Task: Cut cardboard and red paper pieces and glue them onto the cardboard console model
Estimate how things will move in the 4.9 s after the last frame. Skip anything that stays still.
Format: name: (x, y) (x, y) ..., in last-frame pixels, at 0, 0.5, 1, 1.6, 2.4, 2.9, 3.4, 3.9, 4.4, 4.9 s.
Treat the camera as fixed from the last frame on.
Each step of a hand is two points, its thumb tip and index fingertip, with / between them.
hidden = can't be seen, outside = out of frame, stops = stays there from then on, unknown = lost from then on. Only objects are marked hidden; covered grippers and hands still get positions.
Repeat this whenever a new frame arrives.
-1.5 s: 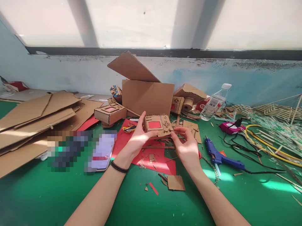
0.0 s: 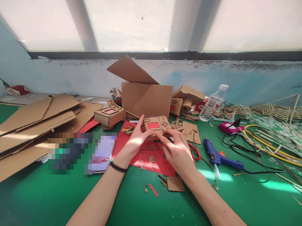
cardboard console model with red screen: (157, 126) (156, 125) (156, 126) (156, 126) (156, 125) (155, 127) (148, 118) (149, 120) (151, 120) (156, 122)
blue hot glue gun: (218, 157) (218, 157) (218, 157) (218, 157) (218, 157) (218, 157) (218, 157) (214, 154) (212, 122) (193, 130)
left hand: (155, 130)/(144, 116) (155, 129)/(143, 116) (155, 129)/(143, 115) (159, 131)/(143, 115) (160, 130)/(143, 116) (158, 129)/(141, 116) (144, 119)/(134, 112) (144, 120)/(137, 114) (148, 121)/(138, 116) (153, 125)/(141, 116)
right hand: (166, 143)/(156, 135) (165, 144)/(157, 134) (166, 144)/(156, 133) (168, 139)/(161, 134) (168, 138)/(160, 133) (183, 132)/(179, 126) (199, 134)/(197, 130) (227, 161)/(220, 153) (203, 127)/(206, 129) (188, 133)/(183, 135)

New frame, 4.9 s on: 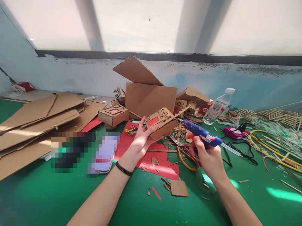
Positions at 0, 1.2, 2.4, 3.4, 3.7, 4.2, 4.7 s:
blue hot glue gun: (201, 134) (187, 141) (187, 141) (189, 140) (190, 140) (193, 138) (190, 141)
right hand: (193, 136)/(188, 137) (179, 144)/(181, 154) (178, 143)/(186, 161) (180, 142)/(188, 163) (182, 142)/(189, 161) (185, 141)/(190, 157) (180, 144)/(179, 147)

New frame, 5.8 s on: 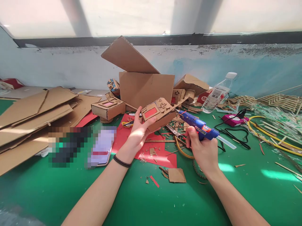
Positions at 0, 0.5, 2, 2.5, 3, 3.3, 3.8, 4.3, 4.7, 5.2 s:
blue hot glue gun: (199, 126) (190, 129) (190, 130) (192, 129) (196, 127) (200, 127) (200, 126) (192, 128) (196, 128) (201, 126)
right hand: (189, 126)/(187, 138) (180, 131)/(183, 140) (180, 131)/(184, 143) (181, 130)/(182, 138) (185, 129)/(190, 146) (188, 127)/(193, 143) (189, 126)/(192, 144) (181, 130)/(186, 144) (183, 130)/(189, 145) (189, 126)/(193, 142)

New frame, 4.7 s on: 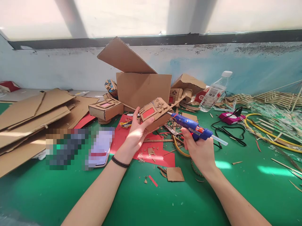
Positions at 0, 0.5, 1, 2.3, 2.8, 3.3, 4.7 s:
blue hot glue gun: (193, 127) (198, 125) (197, 125) (185, 131) (191, 128) (198, 126) (195, 143)
right hand: (180, 129)/(186, 144) (185, 125)/(190, 141) (186, 126)/(189, 141) (174, 133)/(181, 142) (181, 130)/(186, 144) (186, 126)/(190, 144) (203, 145)/(198, 136)

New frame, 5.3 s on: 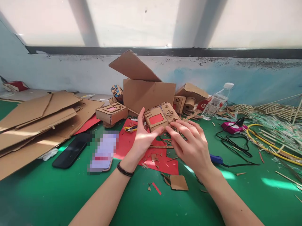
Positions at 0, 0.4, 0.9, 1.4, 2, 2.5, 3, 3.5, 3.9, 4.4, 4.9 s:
cardboard console model with red screen: (161, 117) (163, 118) (164, 118) (165, 116) (168, 117) stops
left hand: (165, 126)/(145, 108) (161, 124)/(147, 108) (168, 128)/(147, 108) (171, 131)/(140, 104) (176, 134)/(145, 105) (175, 134)/(144, 105) (175, 133)/(144, 105) stops
right hand: (174, 136)/(166, 129) (174, 136)/(167, 129) (175, 137)/(167, 130) (173, 132)/(180, 121) (173, 132)/(180, 120) (174, 132)/(181, 117) (176, 130)/(181, 118) (179, 128)/(181, 119) (181, 127)/(182, 121) (180, 128)/(182, 120) (184, 126)/(183, 119)

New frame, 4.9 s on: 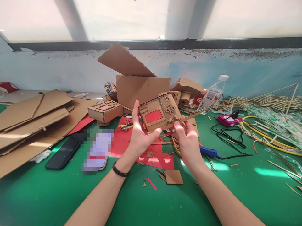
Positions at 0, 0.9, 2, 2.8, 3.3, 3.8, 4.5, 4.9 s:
cardboard console model with red screen: (160, 113) (159, 115) (158, 116) (159, 115) (162, 113) (168, 111) stops
left hand: (164, 128)/(137, 100) (157, 123)/(139, 106) (165, 127)/(137, 102) (166, 128)/(138, 102) (162, 125)/(141, 100) (141, 113)/(144, 119) (147, 115)/(151, 113) (158, 120)/(148, 105)
right hand: (176, 122)/(175, 115) (180, 119)/(175, 120) (169, 124)/(173, 120) (167, 126)/(173, 119) (172, 122)/(176, 120) (176, 121)/(181, 119) (177, 121)/(181, 119) (174, 121)/(178, 120)

